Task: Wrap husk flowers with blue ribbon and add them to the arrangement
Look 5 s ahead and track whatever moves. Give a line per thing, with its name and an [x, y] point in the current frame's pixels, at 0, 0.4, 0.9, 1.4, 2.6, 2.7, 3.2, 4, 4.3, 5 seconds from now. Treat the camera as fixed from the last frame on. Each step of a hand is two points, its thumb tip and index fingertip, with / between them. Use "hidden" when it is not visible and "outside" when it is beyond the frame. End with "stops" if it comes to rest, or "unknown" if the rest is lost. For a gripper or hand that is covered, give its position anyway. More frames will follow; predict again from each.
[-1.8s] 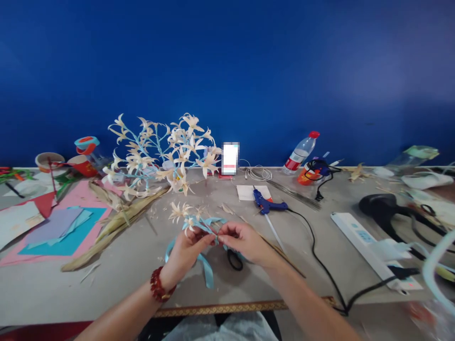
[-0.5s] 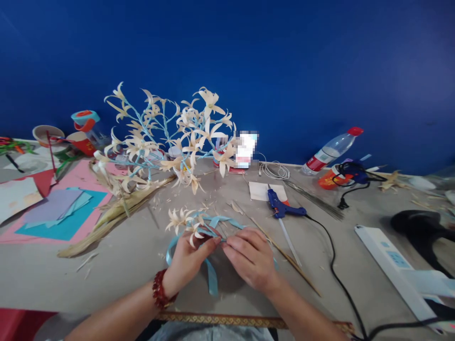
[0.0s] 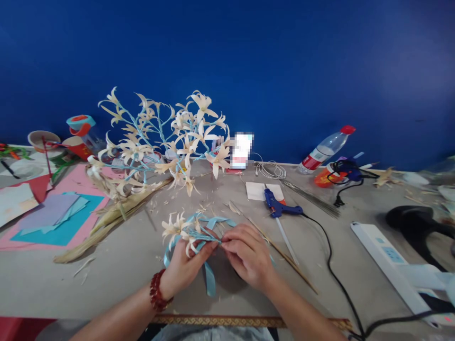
blue hot glue gun: [274, 206] [274, 206] [274, 206] [274, 206] [293, 191] [300, 191] [261, 264] [257, 265] [258, 266] [260, 268]
right hand: [227, 247]/[222, 250] [227, 249]/[228, 254] [228, 247]/[227, 252] [226, 249]/[222, 252] [296, 195]/[292, 199] [293, 199]/[285, 203] [263, 273]/[255, 260] [254, 275]/[258, 264] [255, 277]/[259, 266] [256, 277]/[264, 269]

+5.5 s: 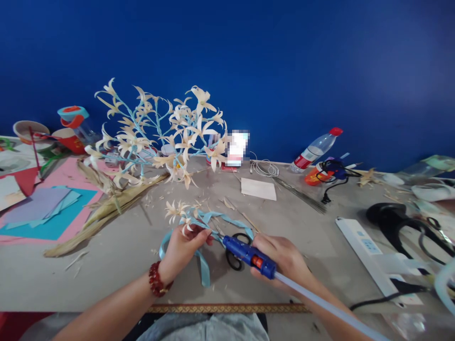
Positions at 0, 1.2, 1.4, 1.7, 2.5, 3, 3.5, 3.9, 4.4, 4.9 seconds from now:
blue hot glue gun: [252, 257] [253, 256] [258, 250] [261, 223] [259, 206] stops
right hand: [249, 263]/[257, 258] [253, 259]/[257, 253] [257, 256]/[258, 248] [267, 226]/[261, 220] [240, 245]/[235, 246] [222, 234]/[218, 234] [220, 237]/[216, 239] [221, 237]/[219, 242] [223, 237]/[222, 242] [223, 236]/[226, 238]

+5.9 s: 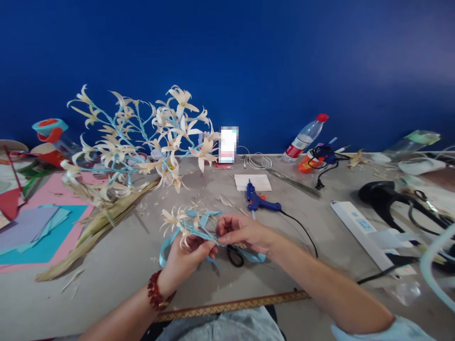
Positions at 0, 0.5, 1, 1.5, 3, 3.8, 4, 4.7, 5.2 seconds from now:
small husk flower sprig with blue-wrapped stem: [186, 226] [183, 225] [181, 228] [181, 236] [181, 229] [183, 232] [182, 237] [181, 231] [180, 232]
left hand: [215, 240]/[215, 242] [213, 236]/[212, 243] [213, 238]/[212, 244] [217, 244]/[214, 247] [211, 238]/[209, 247] [215, 244]/[212, 250] [219, 249]/[215, 251] [215, 242]/[211, 250] [214, 240]/[210, 243]
right hand: [220, 243]/[223, 234] [233, 252]/[223, 245] [229, 249]/[220, 243] [227, 240]/[228, 252] [223, 244]/[222, 241] [219, 247]/[223, 245] [219, 250]/[224, 247] [230, 244]/[224, 243] [219, 243]/[218, 244]

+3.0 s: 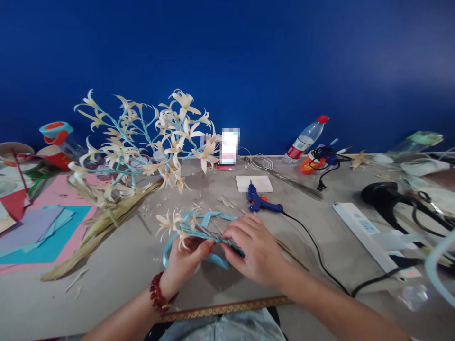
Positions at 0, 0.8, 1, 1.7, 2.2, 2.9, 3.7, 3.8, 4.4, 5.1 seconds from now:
small husk flower sprig with blue-wrapped stem: [183, 229] [185, 232] [185, 237] [184, 232] [183, 233] [191, 239] [204, 221] [204, 222] [209, 224] [194, 227]
left hand: [213, 239]/[211, 247] [218, 244]/[214, 251] [221, 249]/[218, 251] [217, 242]/[214, 250] [217, 240]/[213, 244] [215, 253]/[216, 247] [215, 249]/[215, 247] [214, 245]/[212, 242] [212, 242]/[214, 241] [215, 243]/[219, 241]
right hand: [226, 245]/[225, 242] [221, 248]/[225, 245] [221, 250]/[226, 248] [232, 245]/[226, 243] [222, 244]/[220, 244] [217, 256]/[224, 254] [214, 262]/[228, 252] [213, 260]/[228, 252] [217, 254]/[221, 250] [220, 250]/[222, 247]

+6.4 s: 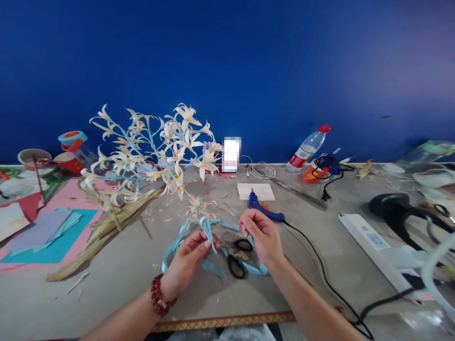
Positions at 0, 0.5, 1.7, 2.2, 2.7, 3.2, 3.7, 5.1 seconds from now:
small husk flower sprig with blue-wrapped stem: [203, 222] [206, 221] [207, 222] [206, 221] [207, 221] [207, 222] [207, 222] [193, 228]
right hand: [242, 217]/[242, 225] [231, 225]/[237, 230] [233, 219]/[230, 215] [235, 217]/[230, 217] [233, 219]/[238, 219] [235, 216]/[231, 211] [237, 215]/[233, 215] [214, 247]/[223, 250]

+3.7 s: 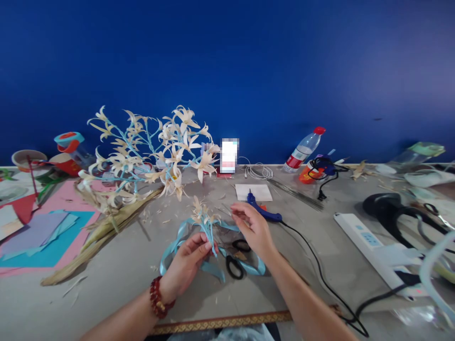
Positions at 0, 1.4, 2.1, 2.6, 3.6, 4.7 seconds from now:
small husk flower sprig with blue-wrapped stem: [205, 223] [191, 229] [200, 222] [221, 223] [229, 222] [232, 217]
left hand: [213, 243]/[212, 244] [211, 243]/[213, 238] [211, 250]/[212, 250] [222, 253]/[223, 250] [226, 236]/[230, 242] [236, 240]/[238, 245]
right hand: [235, 215]/[232, 216] [212, 247]/[221, 250] [219, 242]/[222, 247] [224, 239]/[229, 238] [235, 239]/[236, 244] [238, 228]/[242, 232]

